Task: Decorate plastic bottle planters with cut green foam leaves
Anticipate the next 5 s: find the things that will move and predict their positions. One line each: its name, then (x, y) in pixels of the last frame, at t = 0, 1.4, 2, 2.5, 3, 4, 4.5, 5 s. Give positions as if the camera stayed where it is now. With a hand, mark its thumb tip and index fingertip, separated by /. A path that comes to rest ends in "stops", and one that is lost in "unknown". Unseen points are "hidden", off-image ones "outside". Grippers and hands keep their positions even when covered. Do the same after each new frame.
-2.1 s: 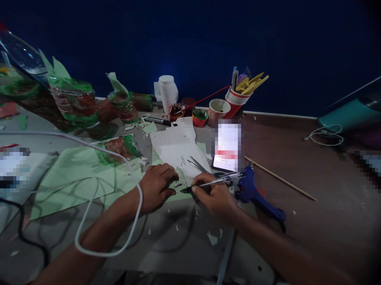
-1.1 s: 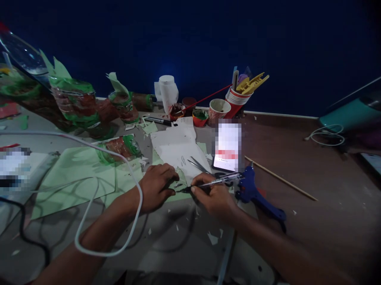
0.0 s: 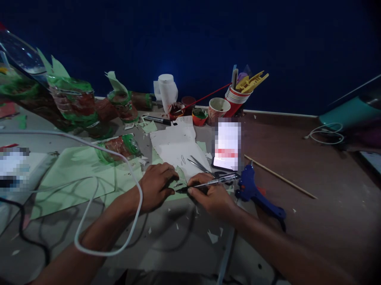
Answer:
clear pen with black grip: (210, 183) (211, 182) (210, 182) (216, 174) (213, 193) (200, 196) hidden hidden
right hand: (191, 189)/(188, 188) (194, 187)/(191, 188) (194, 188)/(190, 188) (205, 174)/(204, 172) (201, 180)/(192, 172) (199, 183)/(186, 176) (193, 187)/(181, 184) (190, 186)/(183, 185)

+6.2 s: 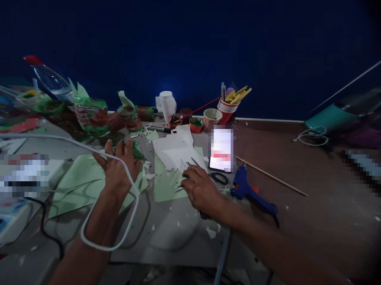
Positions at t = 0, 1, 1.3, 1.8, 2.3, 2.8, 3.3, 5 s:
green and brown painted bottle planter: (124, 151) (191, 153) (193, 157) (179, 162) (157, 145) (157, 145) (151, 143) (143, 141)
left hand: (139, 157)/(132, 140) (171, 178)/(173, 168) (167, 171)/(168, 150) (183, 185)/(188, 165) (159, 159)/(156, 145) (160, 160)/(159, 146) (152, 155)/(153, 144) (147, 153)/(148, 141)
right hand: (185, 185)/(181, 186) (205, 165)/(198, 159) (207, 163)/(194, 169) (196, 167)/(186, 178) (193, 180)/(185, 178) (193, 181)/(185, 181) (197, 177)/(194, 179) unknown

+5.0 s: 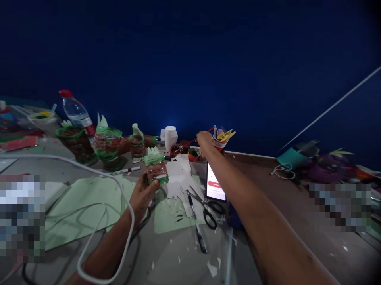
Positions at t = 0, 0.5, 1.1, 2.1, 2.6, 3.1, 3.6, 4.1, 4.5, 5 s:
green and brown painted bottle planter: (156, 169) (157, 169) (158, 170) (166, 174) stops
long red paintbrush: hidden (185, 130) (185, 135) (235, 176) (234, 183) (234, 186) (233, 180) (237, 184) (241, 185) (244, 189)
left hand: (160, 180)/(158, 169) (160, 180)/(158, 169) (161, 180)/(159, 170) (166, 186)/(166, 175) (168, 187)/(166, 175) (168, 188)/(166, 176) (165, 186)/(164, 174) (167, 187)/(165, 175) (168, 186)/(167, 175) (167, 186)/(164, 174)

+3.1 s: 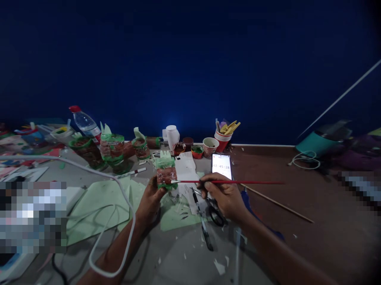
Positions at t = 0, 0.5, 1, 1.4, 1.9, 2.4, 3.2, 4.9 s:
green and brown painted bottle planter: (166, 173) (165, 172) (167, 172) (167, 173) (167, 173) (167, 173) (167, 172) (152, 167)
long red paintbrush: (226, 182) (228, 175) (229, 181) (234, 180) (236, 185) (230, 184) (230, 178) hidden
left hand: (168, 187)/(167, 175) (164, 185)/(165, 174) (168, 187)/(166, 175) (168, 186)/(168, 174) (168, 185)/(165, 174) (168, 185)/(166, 174) (167, 186)/(166, 176) (147, 178)/(153, 169)
right hand: (205, 184)/(202, 182) (210, 177)/(208, 177) (206, 183)/(203, 182) (209, 182)/(205, 182) (207, 185)/(202, 185) (206, 184)/(202, 184) (208, 179)/(206, 178) unknown

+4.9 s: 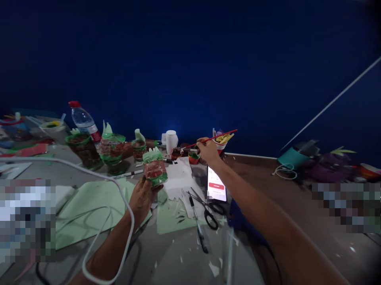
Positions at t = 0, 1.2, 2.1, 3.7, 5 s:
green and brown painted bottle planter: (155, 169) (157, 169) (163, 172) (164, 171) (176, 182)
blue hot glue gun: (240, 219) (240, 219) (240, 219) (240, 217) (315, 202)
left hand: (150, 179)/(154, 171) (152, 179)/(156, 174) (153, 181)/(160, 180) (154, 180)/(160, 180) (171, 192)/(175, 182)

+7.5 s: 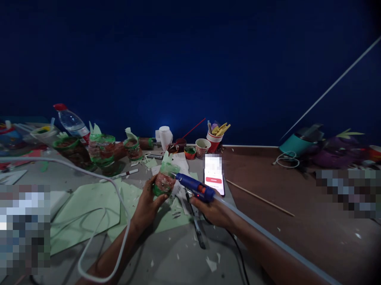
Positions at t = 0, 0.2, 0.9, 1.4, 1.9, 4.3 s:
blue hot glue gun: (197, 188) (197, 189) (198, 186) (196, 188) (194, 189) (252, 217)
right hand: (191, 198)/(193, 197) (192, 197)/(194, 197) (193, 195)/(195, 197) (190, 200)/(192, 196) (189, 198)/(194, 199) (251, 214)/(243, 204)

